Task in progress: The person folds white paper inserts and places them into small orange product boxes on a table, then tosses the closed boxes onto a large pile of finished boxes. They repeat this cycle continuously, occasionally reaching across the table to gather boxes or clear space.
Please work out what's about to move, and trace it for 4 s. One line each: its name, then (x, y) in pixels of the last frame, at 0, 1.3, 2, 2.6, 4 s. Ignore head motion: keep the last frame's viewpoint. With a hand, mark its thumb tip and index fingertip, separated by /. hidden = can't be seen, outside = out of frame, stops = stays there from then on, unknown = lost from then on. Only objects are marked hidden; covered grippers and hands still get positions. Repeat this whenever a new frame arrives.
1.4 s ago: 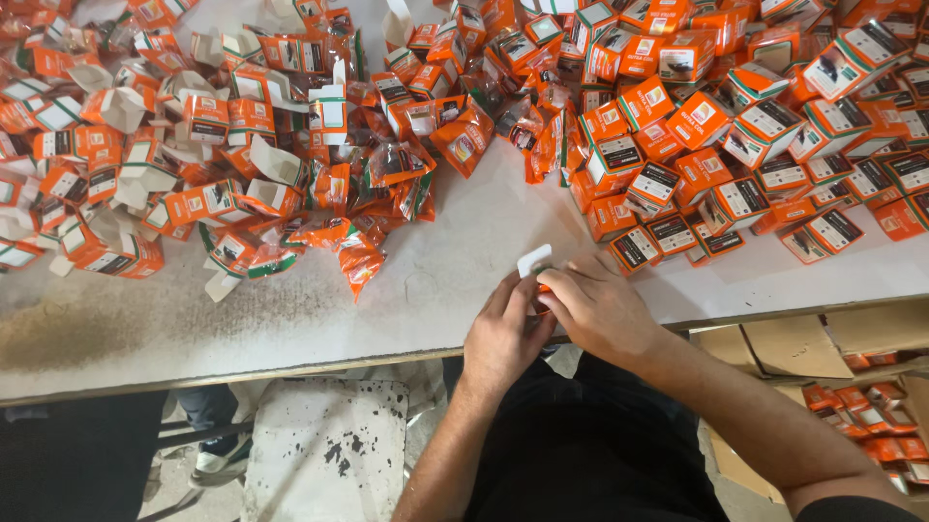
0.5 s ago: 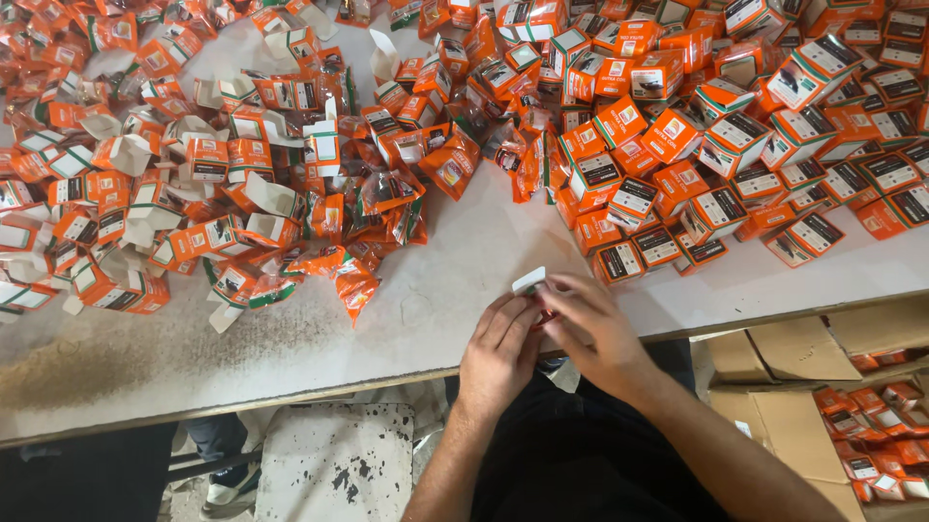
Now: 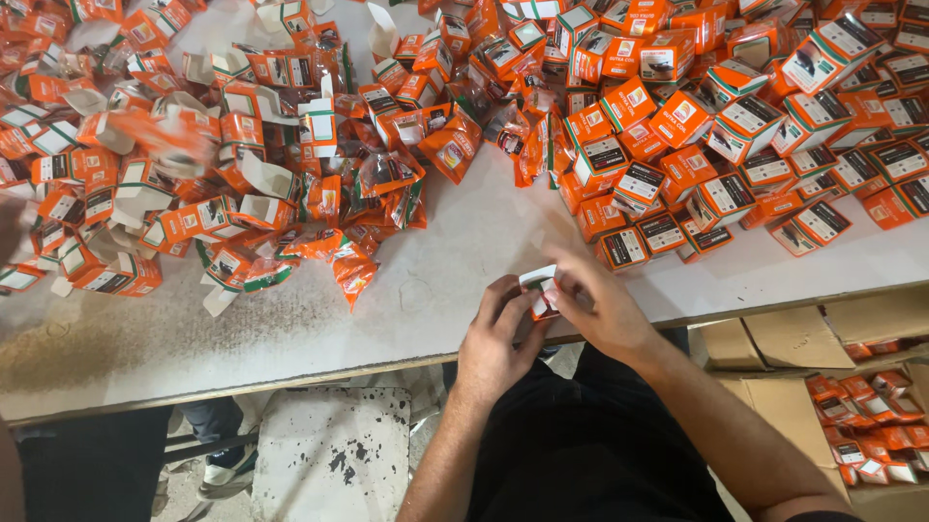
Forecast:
small orange product box: (266, 212) (266, 212) (266, 212) (249, 161) (542, 293)
left hand: (545, 325)/(533, 294) (665, 243)/(618, 150) (459, 244)/(405, 190) (276, 174)/(244, 131) (551, 318)/(529, 293)
right hand: (552, 297)/(550, 259) (690, 225)/(783, 135) (545, 250)/(550, 195) (514, 274)/(500, 240) (558, 272)/(560, 255)

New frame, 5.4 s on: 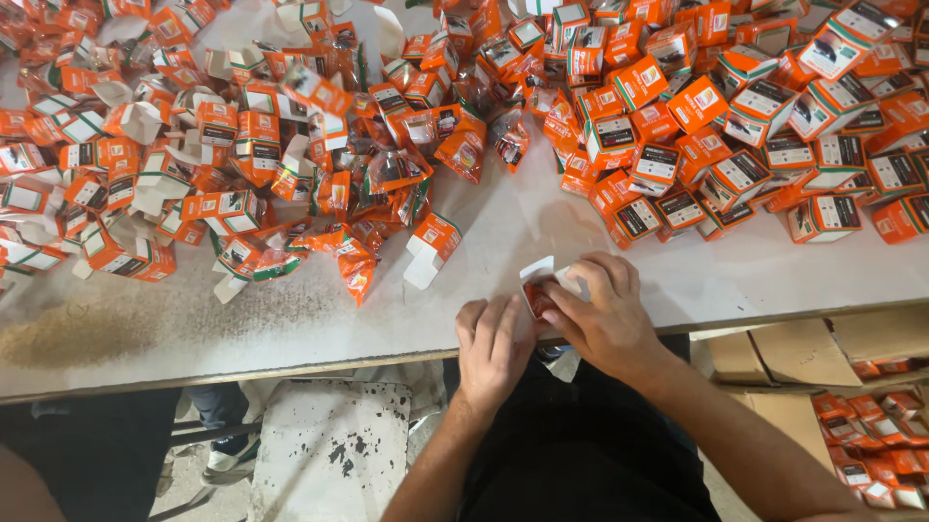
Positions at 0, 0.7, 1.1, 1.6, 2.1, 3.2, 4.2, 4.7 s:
left hand: (532, 322)/(520, 289) (526, 326)/(540, 296) (530, 322)/(546, 293) (526, 314)/(535, 288) (526, 316)/(525, 287) (541, 320)/(524, 278) (527, 322)/(534, 297) (456, 267)/(448, 233)
right hand: (548, 317)/(547, 284) (551, 319)/(550, 289) (547, 321)/(546, 294) (543, 314)/(542, 283) (545, 319)/(542, 280) (544, 316)/(534, 287) (561, 305)/(533, 282) (434, 208)/(413, 190)

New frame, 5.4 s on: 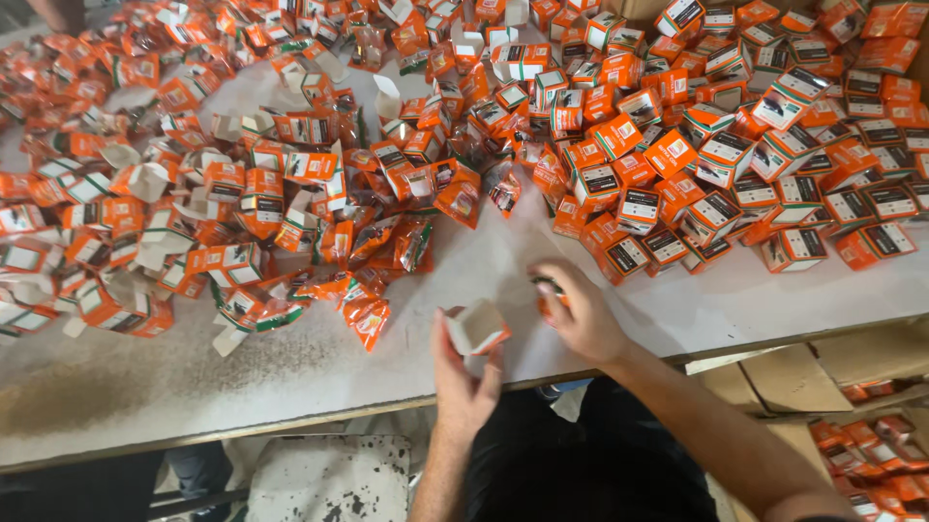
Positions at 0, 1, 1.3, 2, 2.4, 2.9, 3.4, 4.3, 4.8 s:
small orange product box: (478, 329) (536, 324) (527, 325) (536, 326) (535, 326) (539, 326) (542, 342) (548, 343) (583, 347)
orange plastic pouch: (549, 293) (581, 329) (533, 326) (535, 329) (537, 330) (543, 325) hidden hidden hidden
left hand: (500, 350)/(449, 309) (538, 355)/(518, 336) (536, 360)/(520, 310) (546, 357)/(531, 318) (537, 351)/(524, 331) (544, 350)/(540, 331) (541, 359)/(523, 343) (541, 365)/(539, 342) (532, 376)/(545, 349)
right hand: (539, 286)/(536, 275) (561, 324)/(562, 305) (527, 355)/(522, 334) (541, 331)/(539, 314) (547, 338)/(539, 314) (552, 345)/(557, 309) (560, 359)/(540, 336) (555, 360)/(548, 339) (592, 370)/(582, 351)

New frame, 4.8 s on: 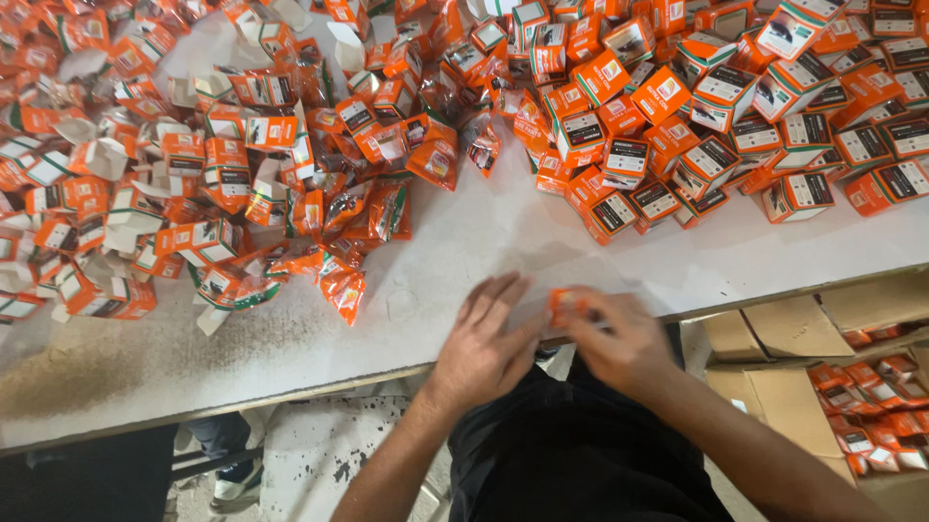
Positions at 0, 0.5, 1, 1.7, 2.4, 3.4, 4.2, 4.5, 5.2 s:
small orange product box: (570, 307) (744, 201) stops
small orange product box: (357, 117) (357, 117) (368, 76) (525, 287) (518, 290) (529, 290) (530, 305) (528, 301) (668, 227)
orange plastic pouch: (482, 145) (484, 145) hidden hidden (518, 285) hidden hidden hidden hidden
left hand: (519, 340)/(531, 312) (406, 136)/(414, 114) (416, 101)/(405, 58) (512, 327)/(506, 294) (526, 317)/(507, 267) (527, 324)/(524, 295) (527, 324)/(499, 296) (538, 323)/(507, 299) (292, 198)/(298, 146)
right hand: (581, 329)/(571, 311) (519, 198)/(491, 169) (486, 299)/(490, 287) (542, 272)/(543, 257) (516, 307)/(523, 283) (532, 317)/(527, 281) (540, 328)/(530, 297) (537, 322)/(528, 305) (620, 230)/(620, 200)

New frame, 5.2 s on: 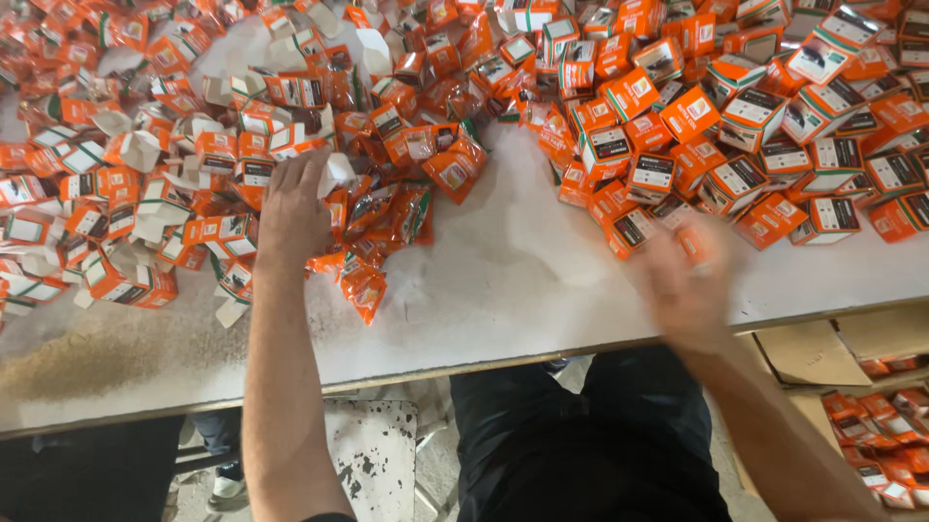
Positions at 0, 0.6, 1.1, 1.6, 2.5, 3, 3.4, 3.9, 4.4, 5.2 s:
small orange product box: (312, 171) (400, 240) (550, 317) (548, 316) (551, 308) (552, 303) (550, 313) (552, 320) (609, 322) (667, 263)
small orange product box: hidden hidden hidden hidden hidden hidden (379, 177) (379, 177) (379, 177) (402, 162)
orange plastic pouch: (454, 168) (529, 271) (585, 308) (575, 310) (555, 314) (556, 306) hidden hidden hidden hidden
left hand: (316, 197)/(326, 146) (433, 250)/(387, 196) (563, 352)/(537, 315) (558, 343)/(533, 322) (559, 344)/(541, 298) (552, 336)/(549, 308) (561, 340)/(547, 320) (563, 343)/(533, 314) (450, 321)/(436, 299) (380, 194)/(392, 173)
right hand: (641, 243)/(644, 213) (528, 287)/(523, 265) (561, 306)/(569, 276) (565, 288)/(565, 270) (569, 344)/(559, 305) (564, 326)/(570, 283) (567, 316)/(563, 289) (560, 336)/(554, 316) (618, 345)/(613, 327) (520, 302)/(521, 271)

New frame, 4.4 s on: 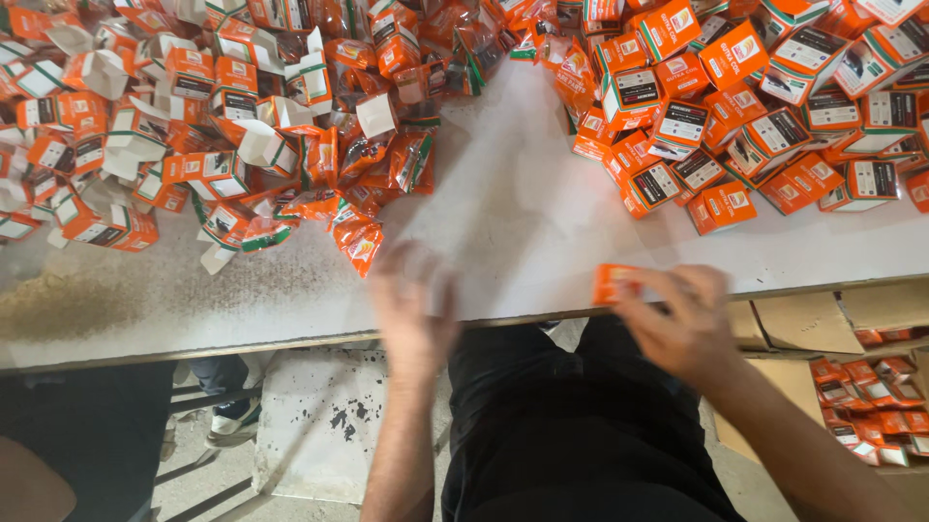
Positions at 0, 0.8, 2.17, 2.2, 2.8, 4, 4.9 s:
small orange product box: (617, 284) (698, 223) stops
small orange product box: (374, 116) (401, 99) (542, 264) (537, 269) (544, 264) (548, 265) (556, 275)
orange plastic pouch: hidden hidden (569, 262) (559, 265) (544, 270) hidden hidden
left hand: (448, 275)/(435, 252) (376, 136)/(389, 112) (538, 293)/(528, 249) (536, 294)/(527, 246) (556, 290)/(546, 252) (543, 295)/(548, 280) (551, 305)/(551, 287)
right hand: (621, 307)/(618, 289) (522, 259)/(524, 226) (540, 283)/(551, 251) (530, 284)/(537, 253) (562, 279)/(554, 260) (560, 285)/(552, 262) (565, 302)/(557, 284)

